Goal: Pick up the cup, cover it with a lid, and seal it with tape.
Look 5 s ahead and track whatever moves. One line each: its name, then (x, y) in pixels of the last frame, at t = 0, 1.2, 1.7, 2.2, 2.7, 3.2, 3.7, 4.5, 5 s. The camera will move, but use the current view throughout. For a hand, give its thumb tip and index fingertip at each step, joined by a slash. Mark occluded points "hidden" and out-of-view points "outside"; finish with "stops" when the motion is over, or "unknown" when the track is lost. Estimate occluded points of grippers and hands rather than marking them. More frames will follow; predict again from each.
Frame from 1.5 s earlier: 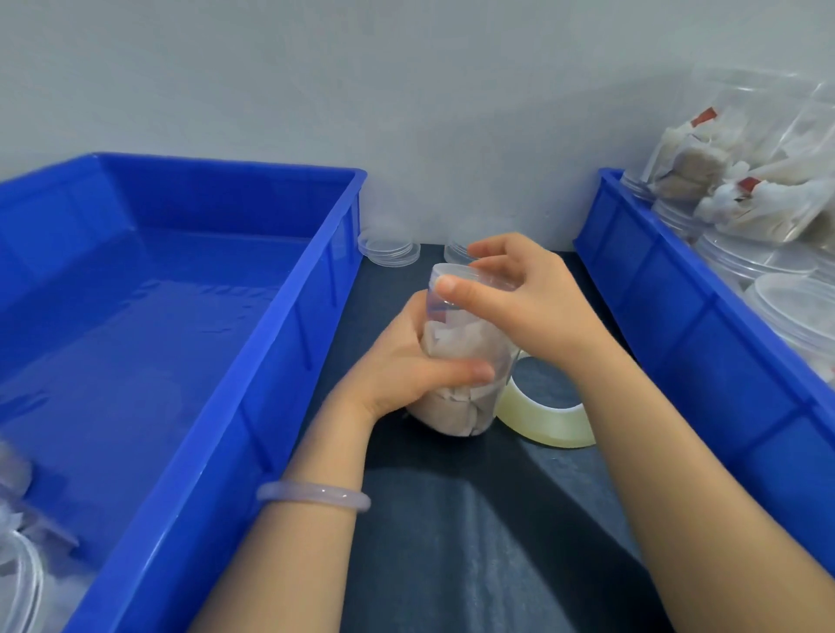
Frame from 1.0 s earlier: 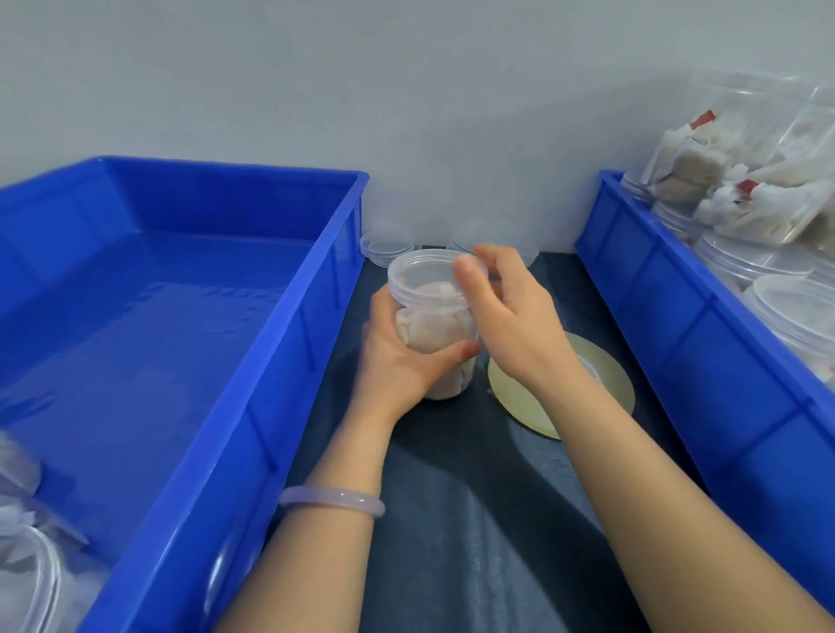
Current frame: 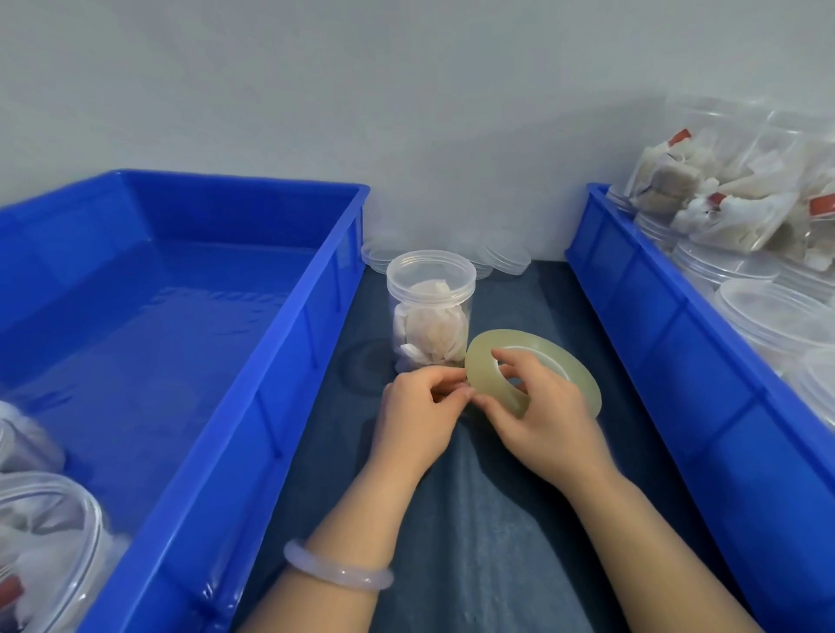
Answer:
yellowish roll of clear tape: (532, 375) (531, 375) (530, 371) (540, 362) (529, 371) (519, 336) (509, 299) (502, 310) (513, 316)
left hand: (469, 388)/(470, 370) (460, 373)/(467, 386) (463, 368)/(465, 379) (469, 361)/(475, 366) (448, 342)/(455, 346) (458, 311)/(401, 266) (445, 306)/(400, 255) (473, 315)/(410, 259) (477, 331)/(408, 261)
right hand: (473, 393)/(490, 347) (479, 397)/(488, 351) (478, 381)/(492, 342) (483, 362)/(468, 326) (461, 349)/(462, 362) (483, 313)/(486, 328) (468, 306)/(468, 314) (461, 311)/(466, 321) (470, 316)/(475, 330)

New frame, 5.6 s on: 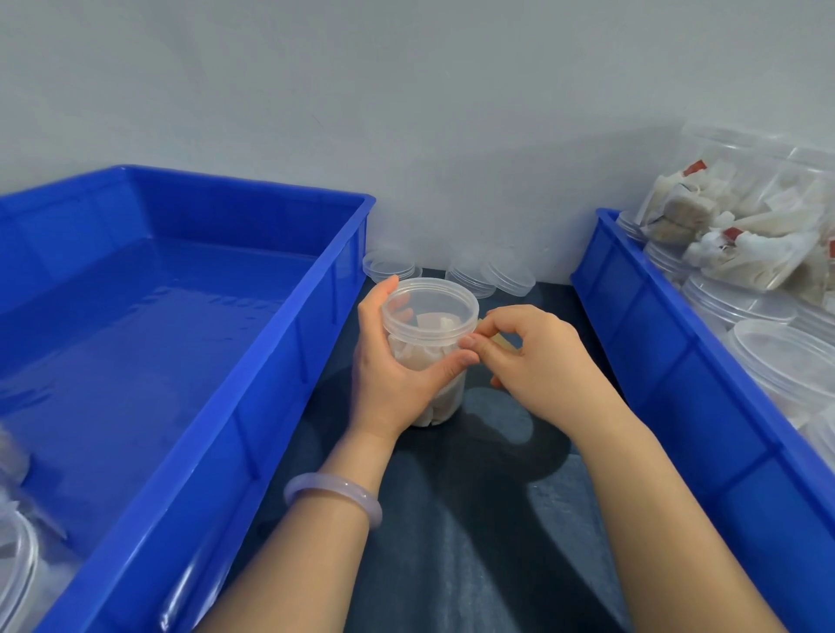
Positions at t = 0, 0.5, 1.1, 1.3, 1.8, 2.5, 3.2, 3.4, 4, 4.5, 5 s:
clear lidded plastic jar of tea bags: (429, 351) (425, 362) (438, 374) (440, 377) (442, 366) (430, 370) (434, 367) (436, 362) (428, 364) stops
yellowish roll of clear tape: (504, 345) (527, 373) (525, 359) (546, 369) (553, 385) (524, 351) (546, 389) (550, 391) (540, 394) stops
left hand: (477, 352)/(407, 278) (448, 336)/(400, 276) (445, 341)/(421, 285) (442, 341)/(426, 284) (491, 340)/(424, 264) (451, 342)/(424, 281) (461, 344)/(421, 275) (460, 327)/(425, 269) (474, 322)/(424, 281) stops
right hand: (460, 331)/(466, 346) (476, 344)/(492, 320) (477, 332)/(492, 321) (474, 332)/(484, 307) (476, 324)/(468, 305) (467, 340)/(479, 309) (467, 331)/(470, 285) (466, 330)/(475, 289) (454, 320)/(467, 287) stops

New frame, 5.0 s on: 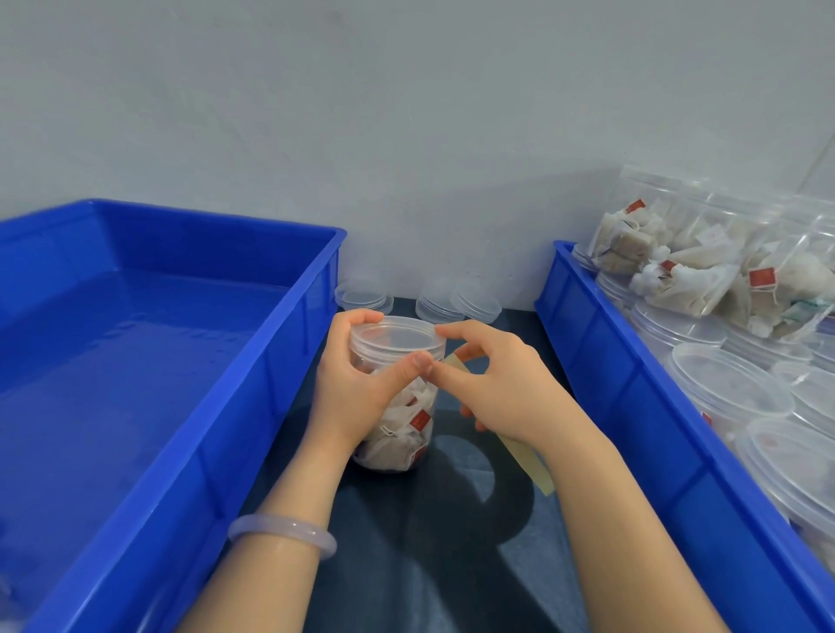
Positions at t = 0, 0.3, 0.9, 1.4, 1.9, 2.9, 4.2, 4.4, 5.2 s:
yellowish roll of clear tape: (500, 423) (505, 420) (505, 423) (494, 378) (479, 374) (495, 406) (482, 398) (480, 389) (478, 376)
left hand: (434, 350)/(384, 314) (417, 351)/(384, 316) (381, 339)/(378, 319) (359, 325)/(378, 320) (348, 322)/(378, 321) (454, 364)/(424, 318) (427, 394)/(386, 319) (426, 391)/(384, 318) (413, 391)/(387, 319)
right hand: (414, 354)/(428, 318) (423, 373)/(428, 315) (432, 368)/(426, 315) (435, 366)/(438, 342) (431, 360)/(428, 342) (423, 364)/(421, 321) (420, 381)/(415, 329) (421, 382)/(419, 328) (418, 372)/(422, 333)

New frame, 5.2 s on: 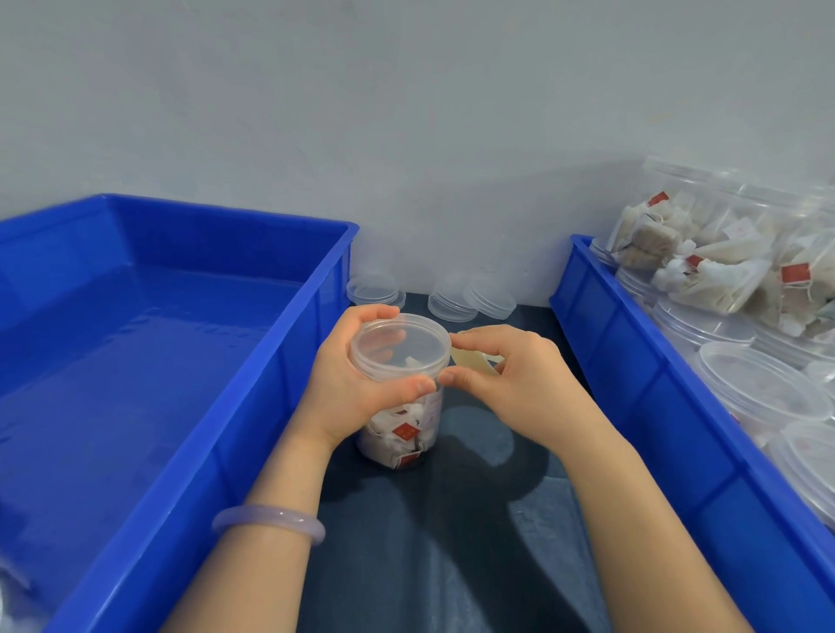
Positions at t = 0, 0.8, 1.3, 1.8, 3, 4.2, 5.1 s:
clear lidded plastic jar of tea bags: (399, 392) (404, 388) (402, 391) (401, 392) (406, 401) (408, 407) (401, 403)
left hand: (430, 389)/(403, 315) (461, 390)/(426, 306) (441, 386)/(423, 315) (467, 396)/(429, 329) (472, 406)/(437, 346) (480, 397)/(454, 326) (453, 380)/(439, 306)
right hand: (434, 369)/(438, 330) (440, 377)/(440, 312) (444, 366)/(446, 343) (433, 369)/(458, 334) (443, 373)/(455, 335) (451, 378)/(455, 356) (452, 372)/(444, 345)

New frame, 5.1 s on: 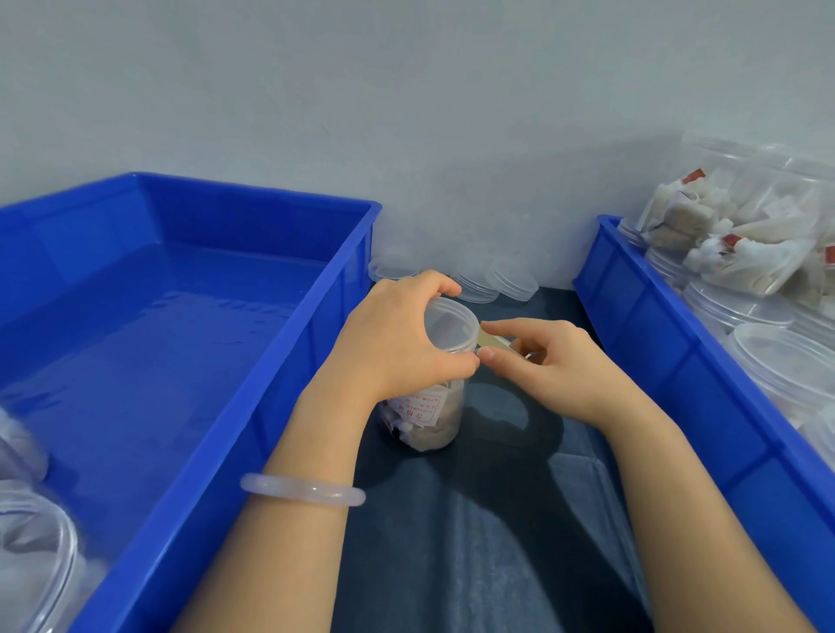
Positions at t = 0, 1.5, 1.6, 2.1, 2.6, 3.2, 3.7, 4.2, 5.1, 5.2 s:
yellowish roll of clear tape: (518, 355) (515, 355) (515, 356) (513, 363) (514, 357) (518, 366) (514, 336) (513, 358) stops
left hand: (480, 355)/(467, 282) (480, 369)/(467, 303) (478, 365)/(470, 301) (499, 357)/(480, 303) (494, 354)/(484, 310) (486, 361)/(472, 294) (476, 369)/(474, 296) (500, 370)/(479, 295) (505, 383)/(490, 308) (505, 378)/(484, 297)
right hand: (479, 348)/(470, 322) (474, 353)/(475, 328) (473, 354)/(475, 331) (480, 355)/(475, 340) (475, 351)/(474, 333) (484, 351)/(476, 341) (470, 354)/(477, 314) (471, 357)/(474, 334) stops

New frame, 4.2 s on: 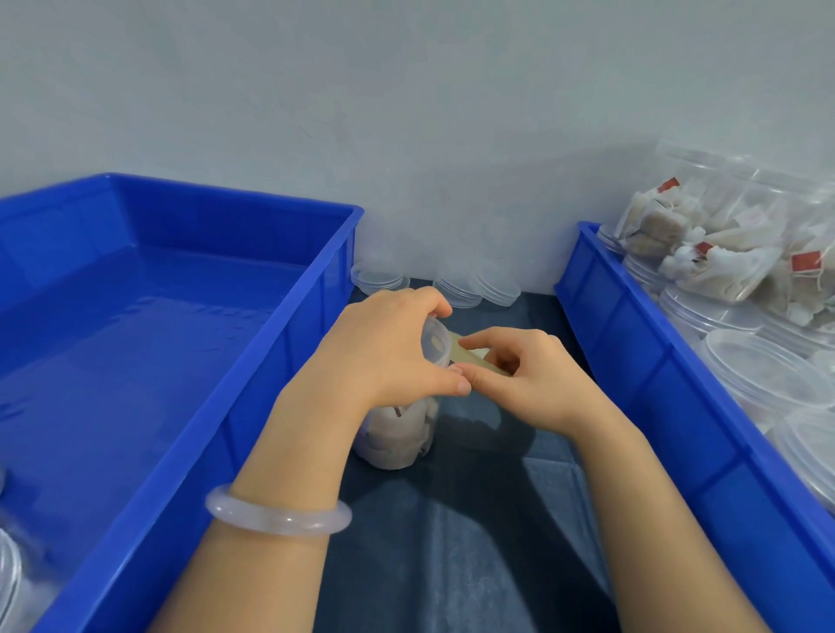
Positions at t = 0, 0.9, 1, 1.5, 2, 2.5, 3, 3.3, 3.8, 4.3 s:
clear lidded plastic jar of tea bags: (399, 397) (398, 397) (399, 397) (399, 392) (403, 401) (399, 404) (401, 402) (403, 417) (403, 408) (400, 408)
left hand: (477, 377)/(458, 302) (482, 391)/(468, 315) (483, 385)/(463, 304) (464, 368)/(451, 302) (457, 391)/(469, 331) (465, 404)/(475, 318) (474, 382)/(468, 318) (465, 377)/(473, 331) (479, 388)/(447, 302) (470, 374)/(473, 335)
right hand: (450, 364)/(453, 340) (445, 363)/(447, 336) (447, 361)/(451, 340) (455, 361)/(452, 349) (452, 372)/(447, 326) (438, 382)/(444, 351) (451, 373)/(455, 347) (448, 375)/(448, 343) (458, 376)/(453, 355) (445, 375)/(444, 344)

